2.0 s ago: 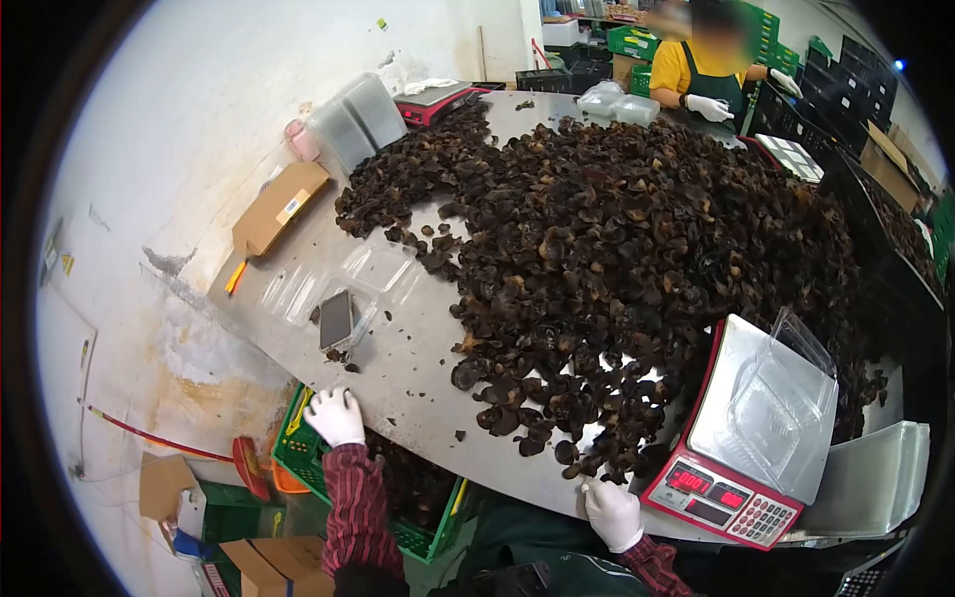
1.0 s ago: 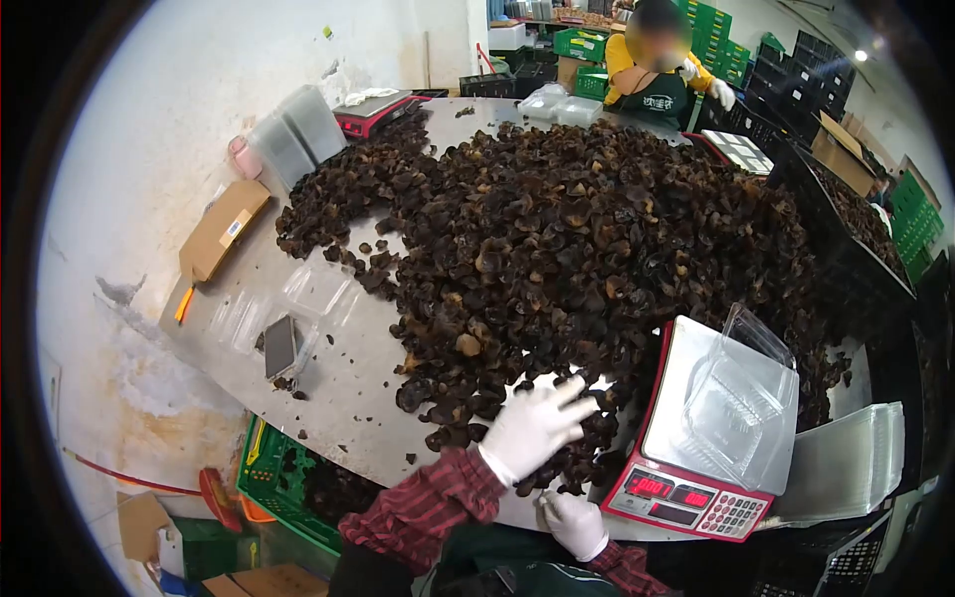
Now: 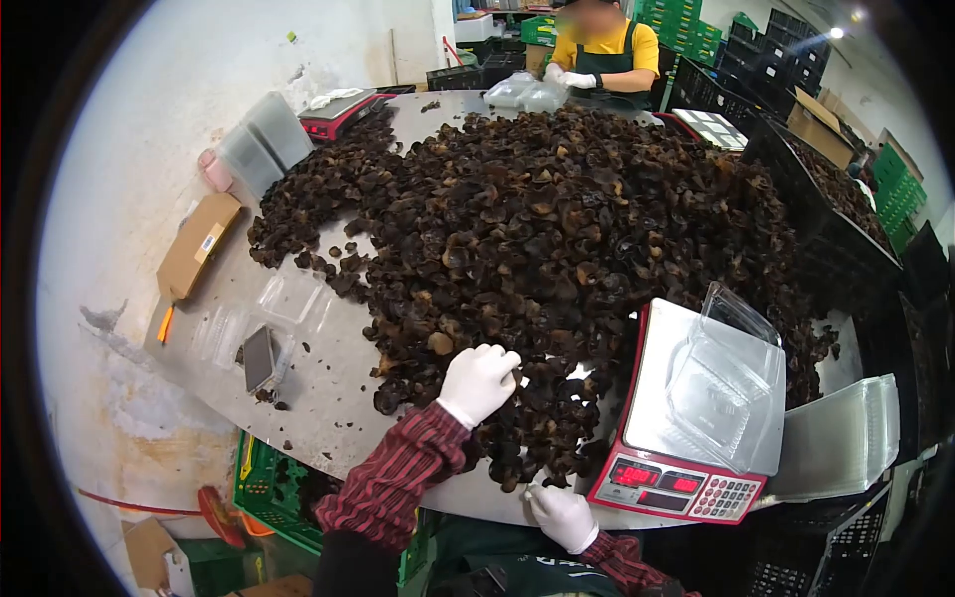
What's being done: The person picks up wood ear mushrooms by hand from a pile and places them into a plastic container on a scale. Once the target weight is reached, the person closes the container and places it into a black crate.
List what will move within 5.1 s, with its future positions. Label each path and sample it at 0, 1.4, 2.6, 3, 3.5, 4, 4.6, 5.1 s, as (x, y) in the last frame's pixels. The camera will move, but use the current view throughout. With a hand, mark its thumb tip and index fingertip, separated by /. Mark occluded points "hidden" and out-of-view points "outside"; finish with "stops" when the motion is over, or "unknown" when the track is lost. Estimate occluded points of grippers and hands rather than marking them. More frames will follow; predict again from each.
clear plastic clamshell container: (722, 378) (722, 378) (722, 378) (722, 378) (722, 378) (722, 378) (722, 375) (694, 368)
handful of wood ear mushrooms: hidden hidden hidden hidden hidden hidden (522, 365) (710, 426)
left hand: (506, 374)/(510, 365) (560, 393)/(549, 362) (502, 335)/(504, 317) (399, 376)/(400, 359) (464, 403)/(457, 370) (515, 458)/(528, 433) (540, 392)/(563, 370) (710, 450)/(745, 405)
right hand: (526, 498)/(533, 492) (527, 498)/(532, 491) (526, 498)/(533, 494) (527, 498)/(533, 493) (528, 498)/(533, 496) (537, 509)/(541, 496) (748, 439)/(756, 429) (732, 435)/(729, 426)

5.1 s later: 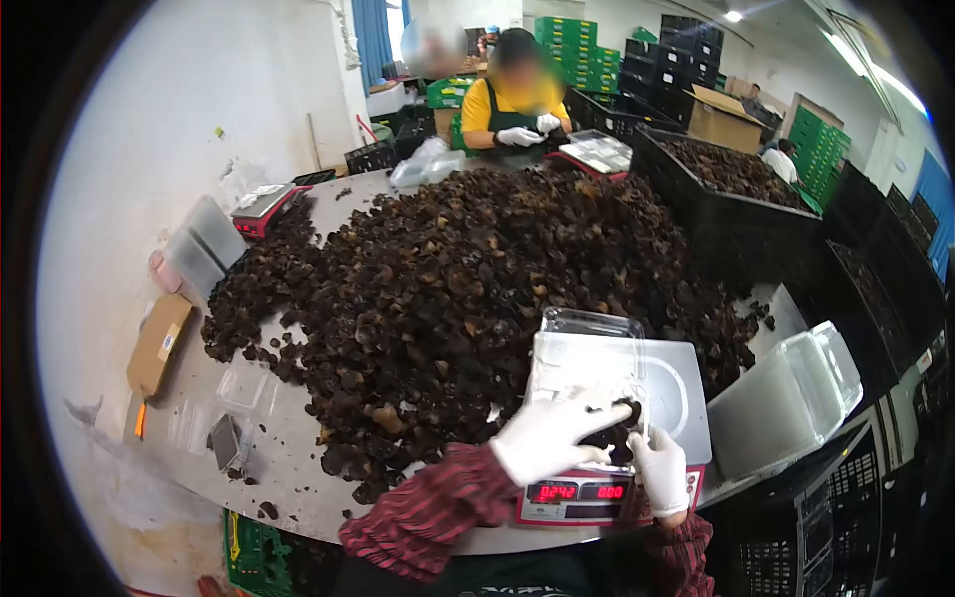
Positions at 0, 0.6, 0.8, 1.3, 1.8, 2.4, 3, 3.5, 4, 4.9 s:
handful of wood ear mushrooms: (609, 433) (586, 427) (586, 427) hidden hidden hidden hidden hidden hidden hidden
handful of wood ear mushrooms: hidden (425, 432) (422, 404) (598, 389) hidden hidden hidden hidden hidden hidden
handful of wood ear mushrooms: hidden hidden hidden hidden hidden hidden (454, 435) (615, 415) hidden hidden
left hand: (595, 454)/(621, 406) (430, 438)/(433, 424) (429, 404)/(425, 394) (596, 403)/(605, 383) (573, 488)/(589, 459) (416, 512)/(409, 470) (463, 432)/(464, 427) (609, 441)/(629, 413) (530, 420)/(540, 397) (538, 360)/(541, 338)
right hand: (634, 436)/(633, 429) (644, 438)/(658, 426) (635, 436)/(650, 425) (621, 419)/(625, 414) (591, 484)/(588, 471) (666, 422)/(658, 420) (669, 444)/(663, 441) (675, 443)/(671, 441) (663, 417)/(662, 416) (677, 401)/(678, 393)

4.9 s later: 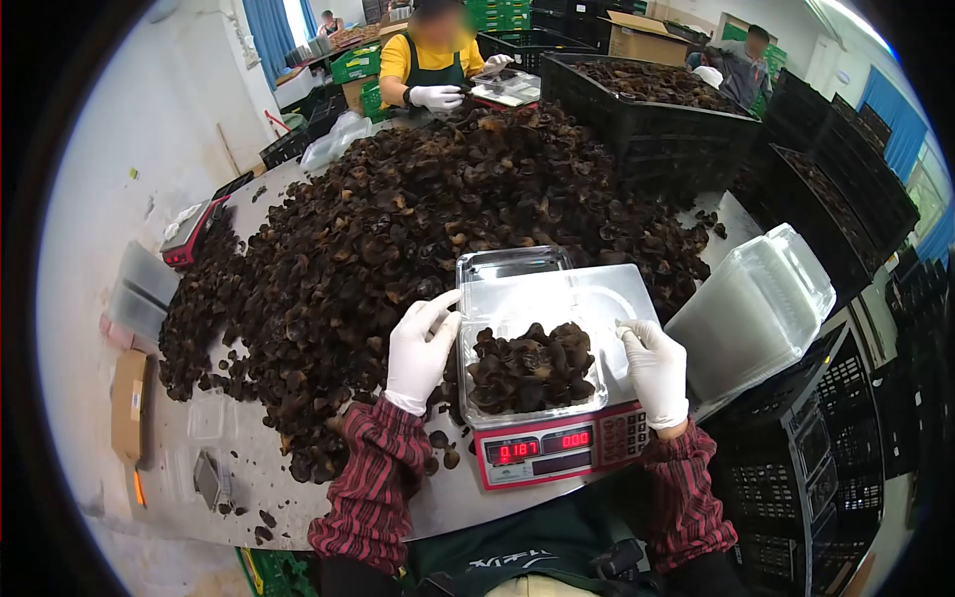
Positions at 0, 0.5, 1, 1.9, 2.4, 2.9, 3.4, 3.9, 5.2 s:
clear plastic clamshell container: (527, 340) (530, 346) (528, 367) (764, 527) (810, 554) hidden hidden hidden hidden
left hand: (457, 317)/(456, 292) (444, 302)/(445, 275) (467, 416)/(454, 386) unknown
right hand: (624, 331)/(624, 322) (671, 340)/(646, 337) (592, 403)/(584, 420) unknown

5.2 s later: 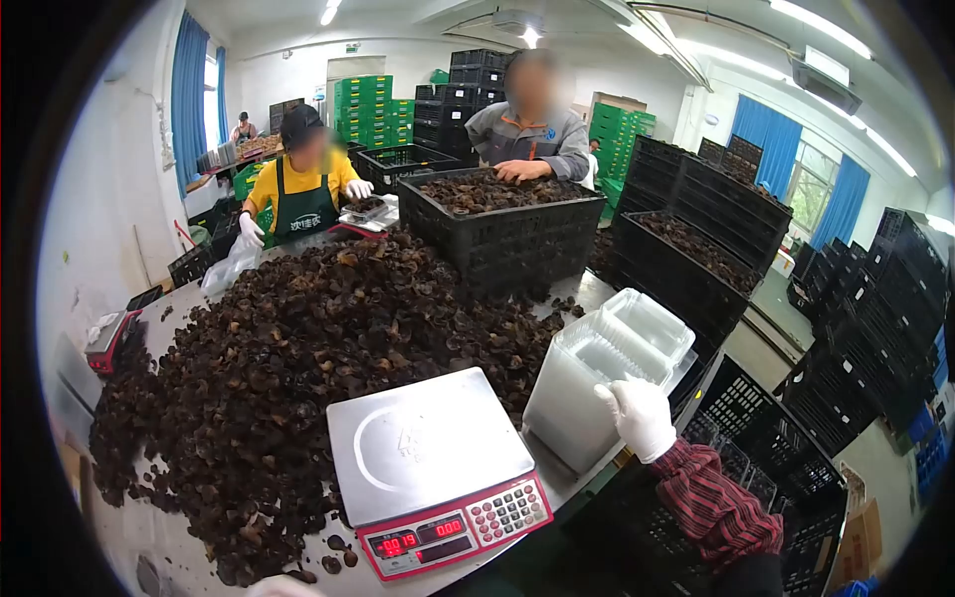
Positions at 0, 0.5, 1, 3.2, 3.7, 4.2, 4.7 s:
clear plastic clamshell container: (612, 363) (610, 361) (609, 360) hidden hidden hidden (504, 430)

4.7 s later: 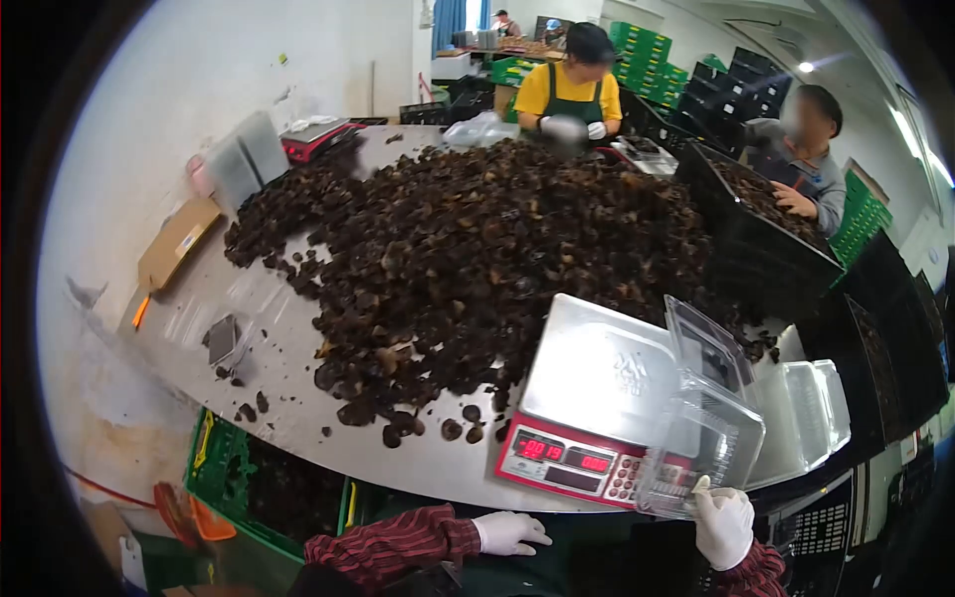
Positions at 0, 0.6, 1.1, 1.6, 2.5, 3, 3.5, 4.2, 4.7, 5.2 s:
clear plastic clamshell container: (704, 410) (629, 375) (628, 373) (628, 373) (628, 373) (628, 373) (628, 373) (628, 373) (625, 378) (606, 367)
handful of wood ear mushrooms: hidden hidden hidden hidden hidden hidden hidden hidden (440, 376) (589, 342)
left hand: (531, 553)/(549, 542) (476, 352)/(481, 339) (469, 330)/(473, 316) (456, 339)/(456, 327) (309, 400)/(308, 372) (504, 356)/(515, 335) (444, 337)/(457, 316) (470, 434)/(487, 392) (447, 373)/(453, 365) (597, 347)/(608, 332)
right hand: (691, 504)/(701, 481) (621, 462)/(630, 431) (708, 446)/(696, 453) (702, 444)/(689, 453) (527, 496)/(542, 506) (423, 475)/(443, 484) (426, 469)/(446, 481) (433, 476)/(451, 486) (650, 476)/(661, 471) (635, 422)/(640, 418)

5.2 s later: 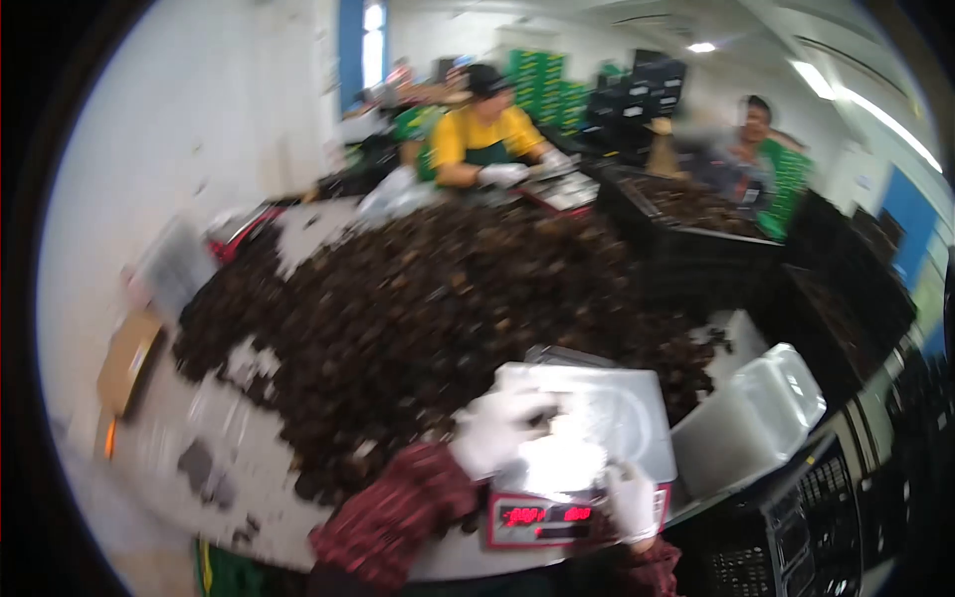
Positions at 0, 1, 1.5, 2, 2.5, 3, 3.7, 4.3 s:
handful of wood ear mushrooms: (540, 418) (559, 448) (559, 448) hidden hidden hidden hidden hidden
handful of wood ear mushrooms: hidden (415, 442) (522, 423) (554, 450) hidden hidden hidden hidden
handful of wood ear mushrooms: hidden hidden hidden hidden hidden (422, 484) (558, 430) hidden
left hand: (548, 423)/(555, 408) (418, 457)/(418, 440) (508, 440)/(509, 424) (568, 476)/(578, 455) (402, 471)/(408, 449) (422, 493)/(427, 476) (552, 455)/(567, 421) (417, 459)/(419, 448)
right hand: (604, 470)/(608, 464) (630, 459)/(629, 457) (609, 459)/(614, 448) (609, 453)/(610, 446) (650, 436)/(644, 433) (651, 465)/(642, 464) (641, 462)/(633, 460) (644, 467)/(636, 468)

